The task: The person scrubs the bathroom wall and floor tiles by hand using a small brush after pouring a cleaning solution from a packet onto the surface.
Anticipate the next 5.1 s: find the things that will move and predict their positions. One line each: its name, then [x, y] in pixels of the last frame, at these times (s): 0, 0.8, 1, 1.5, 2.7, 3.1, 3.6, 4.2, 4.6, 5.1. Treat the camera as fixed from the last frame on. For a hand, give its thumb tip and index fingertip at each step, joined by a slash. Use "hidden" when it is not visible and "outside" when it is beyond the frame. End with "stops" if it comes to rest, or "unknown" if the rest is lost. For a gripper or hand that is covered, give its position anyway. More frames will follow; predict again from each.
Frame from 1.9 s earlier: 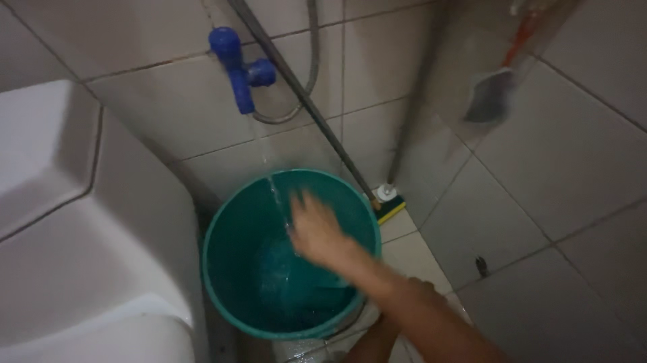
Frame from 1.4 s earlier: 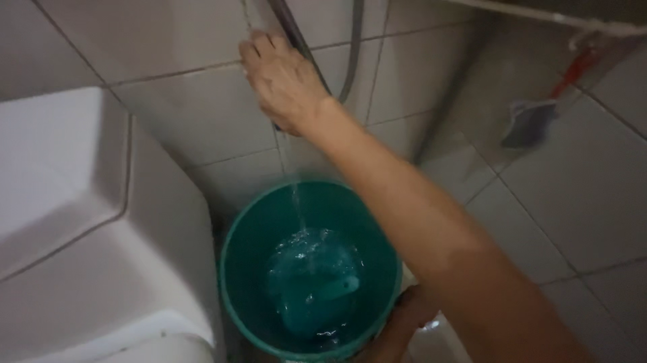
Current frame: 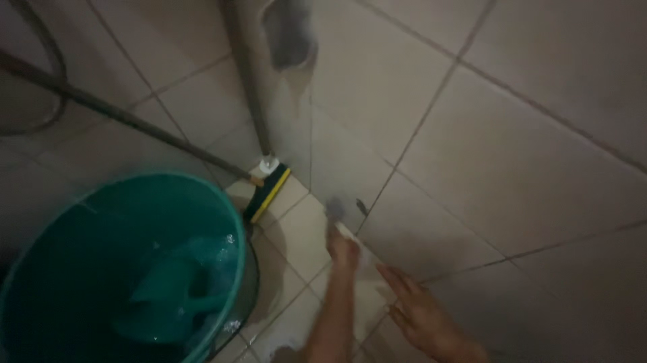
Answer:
small scrub brush: [337, 216] [362, 239] [331, 205] [344, 204] [363, 209] [390, 191] [433, 158] [419, 92] [375, 139] [373, 144]
left hand: [330, 228]/[333, 224] [357, 244]/[363, 237] [325, 213]/[330, 210] [339, 218]/[342, 213] [357, 225]/[369, 229] [394, 234]/[375, 214] [431, 203]/[400, 177] [422, 157]/[388, 131] [383, 178]/[360, 164] [374, 183]/[354, 172]
right hand: [389, 307]/[377, 262] [412, 309]/[401, 271] [414, 312]/[402, 275] [408, 308]/[398, 272] [414, 306]/[403, 267] [414, 318]/[421, 266] [460, 284]/[469, 250] [460, 282]/[466, 247] [456, 284]/[459, 249] [458, 295]/[445, 254]

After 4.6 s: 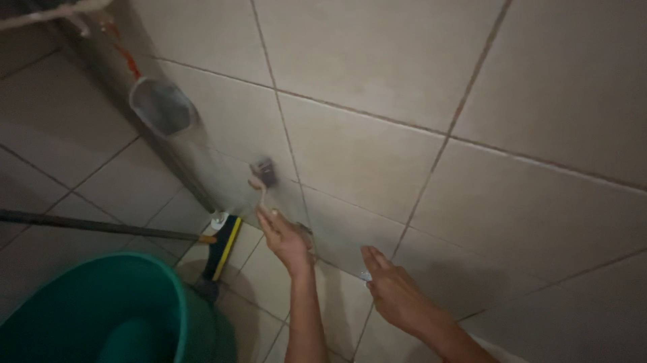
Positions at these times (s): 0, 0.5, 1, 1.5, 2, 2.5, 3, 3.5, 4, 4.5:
small scrub brush: [263, 179] [260, 184] [269, 180] [180, 40] outside outside outside outside outside outside
left hand: [277, 210]/[261, 204] [271, 217]/[253, 213] [282, 212]/[263, 207] [212, 105]/[180, 95] outside outside outside outside outside outside
right hand: [371, 282]/[367, 250] [376, 292]/[356, 259] [372, 287]/[352, 255] [320, 237]/[298, 200] [295, 212]/[269, 173] [263, 77]/[250, 8] [288, 121]/[271, 52] [392, 22]/outside [582, 69]/outside outside

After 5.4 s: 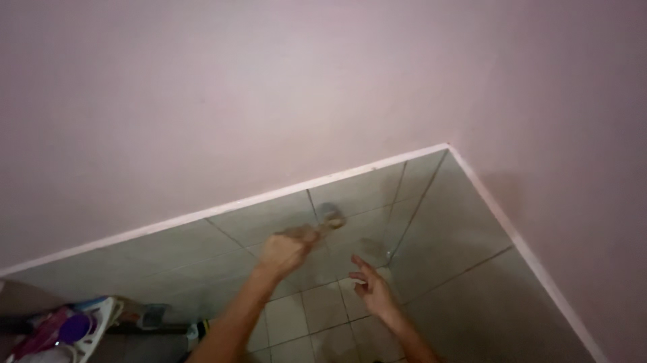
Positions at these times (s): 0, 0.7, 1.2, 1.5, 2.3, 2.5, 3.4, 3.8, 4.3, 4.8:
small scrub brush: [330, 219] [365, 205] [360, 197] [424, 190] [379, 209] [332, 227] [345, 204] [310, 208] [343, 211] [308, 219]
left hand: [306, 240]/[320, 222] [348, 225]/[361, 206] [341, 218]/[353, 202] [398, 209]/[409, 196] [352, 232]/[364, 215] [315, 247]/[322, 233] [329, 232]/[329, 216] [290, 238]/[296, 224] [328, 239]/[331, 222] [291, 247]/[293, 231]
right hand: [360, 288]/[355, 256] [372, 284]/[368, 253] [388, 278]/[387, 245] [387, 278]/[386, 245] [395, 285]/[399, 254] [398, 287]/[401, 254] [361, 277]/[357, 247] [358, 284]/[352, 253] [336, 277]/[329, 244] [338, 283]/[327, 252]

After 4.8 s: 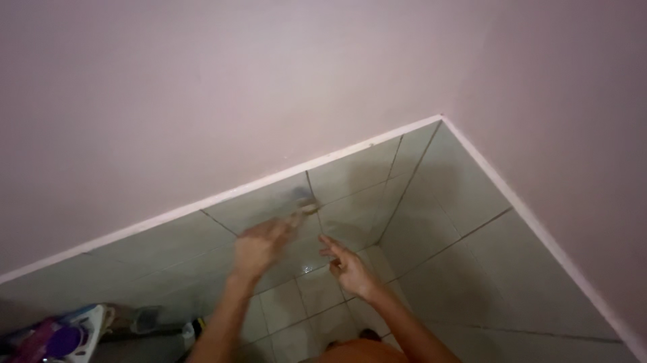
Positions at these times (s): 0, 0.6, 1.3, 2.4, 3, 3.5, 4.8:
small scrub brush: [303, 204] [232, 239] [224, 234] [310, 207] [405, 183] [417, 155] [396, 188]
left hand: [287, 233]/[289, 216] [206, 274]/[216, 250] [192, 271]/[202, 250] [287, 230]/[297, 214] [390, 201]/[398, 188] [388, 179]/[402, 164] [379, 209]/[396, 193]
right hand: [335, 266]/[323, 236] [337, 263]/[324, 234] [282, 268]/[271, 239] [318, 272]/[320, 241] [374, 284]/[376, 251] [376, 278]/[386, 248] [361, 299]/[379, 274]

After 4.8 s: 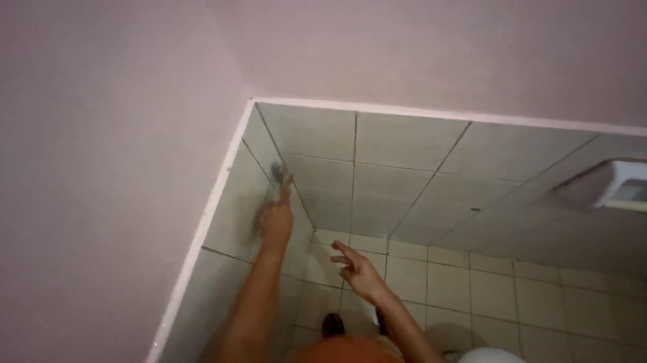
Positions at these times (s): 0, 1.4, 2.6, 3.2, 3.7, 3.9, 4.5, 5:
small scrub brush: [282, 175] [477, 302] outside outside outside outside [556, 250] [473, 239]
pink and white cleaner packet: hidden hidden hidden outside outside outside [552, 293] [458, 270]
left hand: [288, 203]/[285, 179] [444, 305]/[451, 290] outside outside outside outside [505, 274]/[504, 280] [447, 256]/[445, 263]
right hand: [345, 273]/[336, 242] [493, 347]/[512, 325] outside outside outside outside [576, 312]/[577, 311] [467, 279]/[465, 272]

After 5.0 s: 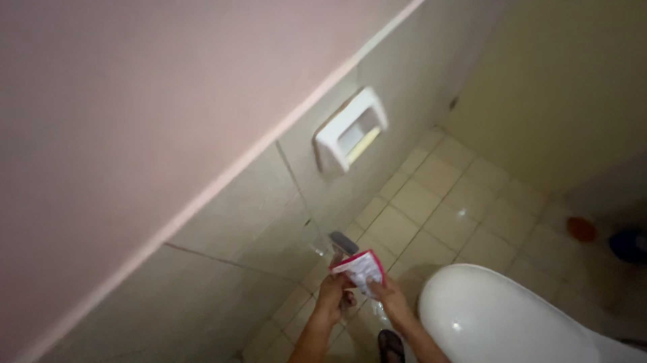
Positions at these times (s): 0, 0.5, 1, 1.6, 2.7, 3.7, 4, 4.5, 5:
small scrub brush: [342, 245] [295, 288] [295, 303] [293, 287] [302, 300] stops
pink and white cleaner packet: [360, 271] [329, 262] [310, 268] [317, 263] [318, 253] [310, 255] [313, 252] [312, 253] [316, 248]
left hand: [343, 268]/[349, 273] [291, 302]/[288, 300] [289, 315]/[284, 314] [292, 303]/[285, 299] [308, 267]/[304, 261] [300, 257]/[300, 255] [303, 257]/[303, 255] [305, 257]/[305, 256] [315, 257]/[306, 242]
right hand: [369, 275]/[364, 268] [335, 270]/[330, 263] [315, 274]/[312, 271] [329, 259]/[317, 260] [318, 254]/[319, 249] [323, 246]/[310, 247] [321, 249]/[317, 247] [326, 247]/[311, 247] [325, 243]/[315, 239]

